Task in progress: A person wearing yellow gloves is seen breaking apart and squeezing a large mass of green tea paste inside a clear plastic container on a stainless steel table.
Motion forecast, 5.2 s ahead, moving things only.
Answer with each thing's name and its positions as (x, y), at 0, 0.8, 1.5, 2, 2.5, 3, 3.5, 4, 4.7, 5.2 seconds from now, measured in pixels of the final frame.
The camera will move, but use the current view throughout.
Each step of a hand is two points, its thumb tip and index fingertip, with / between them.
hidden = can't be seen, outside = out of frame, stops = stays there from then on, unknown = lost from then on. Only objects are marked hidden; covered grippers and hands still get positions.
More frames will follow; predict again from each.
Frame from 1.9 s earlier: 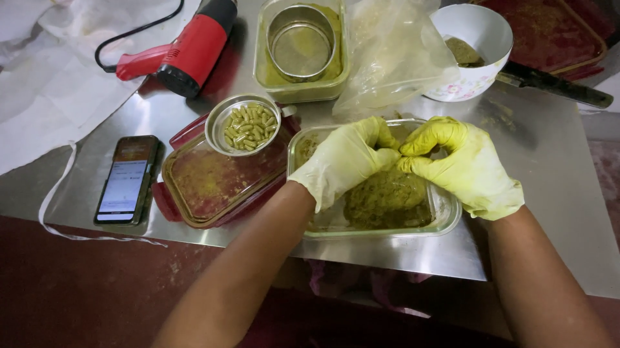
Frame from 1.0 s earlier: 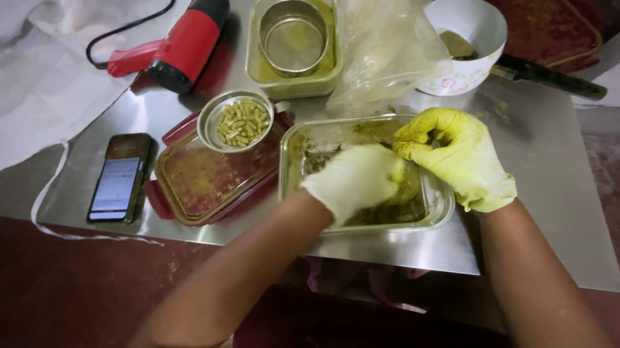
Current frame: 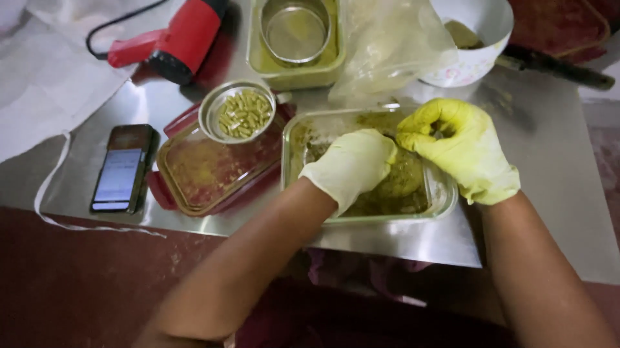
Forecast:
left hand: (387, 163)/(384, 164) (409, 174)/(406, 174) (383, 175)/(374, 172) (379, 130)/(379, 129) (369, 157)/(362, 151) (387, 169)/(385, 166) (361, 163)/(362, 162) (371, 166)/(369, 166) (371, 171)/(370, 170) (373, 142)/(377, 128)
right hand: (395, 140)/(404, 126) (403, 142)/(409, 131) (403, 142)/(408, 126) (404, 141)/(410, 125) (404, 144)/(410, 131) (402, 144)/(411, 134) (406, 144)/(409, 129) (402, 143)/(407, 129) (400, 145)/(406, 131) (410, 125)/(421, 117)

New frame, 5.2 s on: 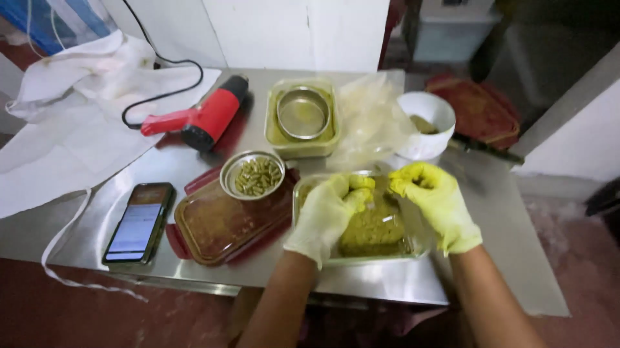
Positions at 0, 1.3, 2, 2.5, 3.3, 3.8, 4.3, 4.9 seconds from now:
small capsule: (374, 190) (368, 203) (368, 205) (365, 203) (369, 206) (370, 206) hidden hidden
left hand: (365, 197)/(367, 188) (371, 207)/(367, 193) (370, 216)/(366, 203) (370, 205)/(367, 198) (366, 202)/(363, 192) (367, 201)/(368, 195) (339, 191)/(339, 187) (361, 198)/(365, 198)
right hand: (390, 187)/(396, 182) (369, 205)/(375, 193) (368, 204)/(374, 193) (361, 209)/(369, 195) (355, 226)/(372, 212) (361, 217)/(378, 206) (368, 195)/(372, 191) (362, 201)/(368, 194)

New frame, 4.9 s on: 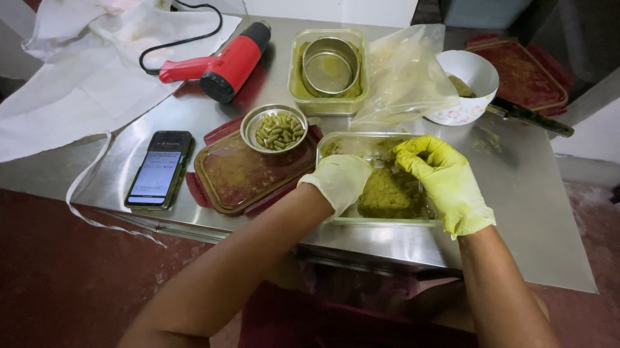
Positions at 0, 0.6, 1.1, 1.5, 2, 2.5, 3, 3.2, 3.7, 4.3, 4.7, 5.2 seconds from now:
left hand: (392, 154)/(397, 154) (391, 158)/(394, 161) (302, 145)/(304, 149) (412, 175)/(406, 177) (396, 167)/(394, 158) (397, 163)/(398, 158) (399, 164)/(396, 159) (386, 164)/(383, 160) (390, 158)/(383, 156) (371, 169)/(383, 164) (390, 152)/(383, 151) (386, 150)/(379, 150)
right hand: (394, 156)/(402, 149) (396, 142)/(391, 122) (414, 129)/(416, 121) (423, 130)/(420, 128) (400, 155)/(402, 147) (406, 171)/(406, 161) (408, 168)/(405, 160) (404, 182)/(401, 179) (391, 188)/(398, 182) (411, 192)/(424, 205) (380, 191)/(382, 185) (386, 184)/(390, 174)

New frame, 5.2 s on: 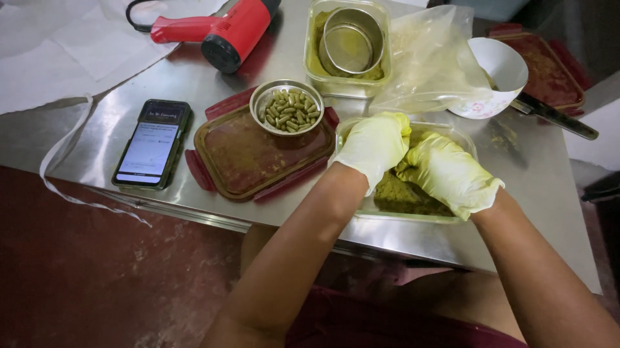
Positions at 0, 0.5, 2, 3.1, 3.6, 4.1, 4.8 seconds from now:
left hand: (410, 140)/(401, 140) (411, 133)/(405, 132) (410, 127)/(405, 125) (411, 130)/(403, 127) (411, 129)/(403, 124) (412, 125)/(404, 125) (427, 151)/(420, 137)
right hand: (402, 175)/(406, 166) (390, 181)/(394, 171) (391, 195)/(396, 186) (401, 200)/(404, 193) (400, 203)/(403, 195) (387, 193)/(389, 185) (439, 138)/(440, 138)

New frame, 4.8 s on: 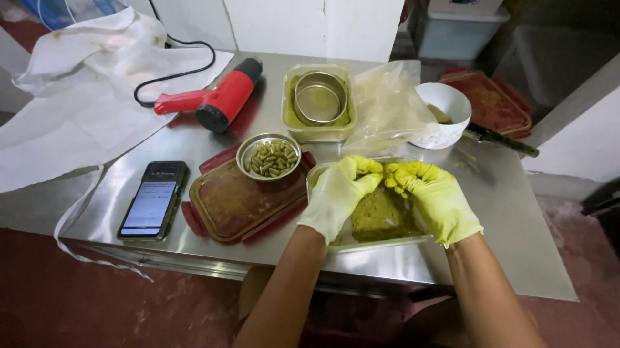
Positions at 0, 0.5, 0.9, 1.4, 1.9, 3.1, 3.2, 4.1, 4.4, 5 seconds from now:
left hand: (383, 181)/(378, 170) (387, 182)/(381, 170) (392, 184)/(388, 171) (396, 188)/(393, 179) (388, 186)/(387, 183) (390, 181)/(387, 178) (394, 182)/(390, 177) (382, 182)/(383, 182) (382, 181)/(381, 180) (376, 193)/(373, 183)
right hand: (386, 170)/(388, 169) (380, 173)/(385, 170) (377, 177)/(384, 172) (385, 183)/(390, 177) (386, 188)/(389, 179) (387, 188)/(391, 180) (386, 188)/(391, 180) (373, 192)/(389, 186) (374, 191)/(390, 185) (379, 193)/(377, 183)

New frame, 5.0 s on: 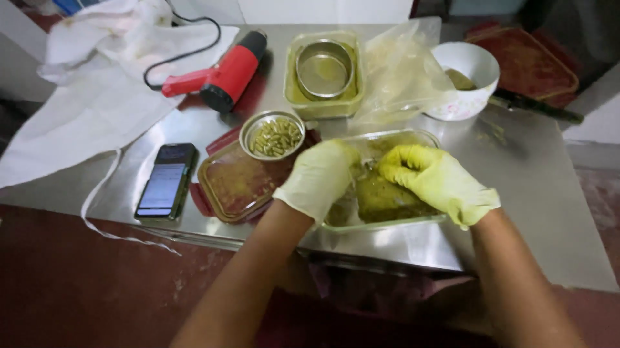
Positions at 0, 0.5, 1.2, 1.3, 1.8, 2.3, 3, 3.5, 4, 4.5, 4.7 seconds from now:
left hand: (378, 171)/(376, 161) (401, 171)/(397, 162) (387, 160)/(380, 153) (377, 164)/(371, 157) (311, 127)/(308, 132) (424, 150)/(406, 155) (396, 164)/(395, 159) (395, 177)/(407, 176) (396, 169)/(388, 158) (390, 170)/(394, 161) (391, 168)/(395, 158)
right hand: (380, 172)/(379, 160) (400, 159)/(398, 155) (415, 144)/(401, 155) (414, 147)/(401, 159) (410, 147)/(399, 152) (464, 121)/(415, 163) (458, 122)/(410, 142) (479, 102)/(423, 133) (399, 166)/(394, 153) (401, 170)/(401, 158) (400, 171)/(401, 156)

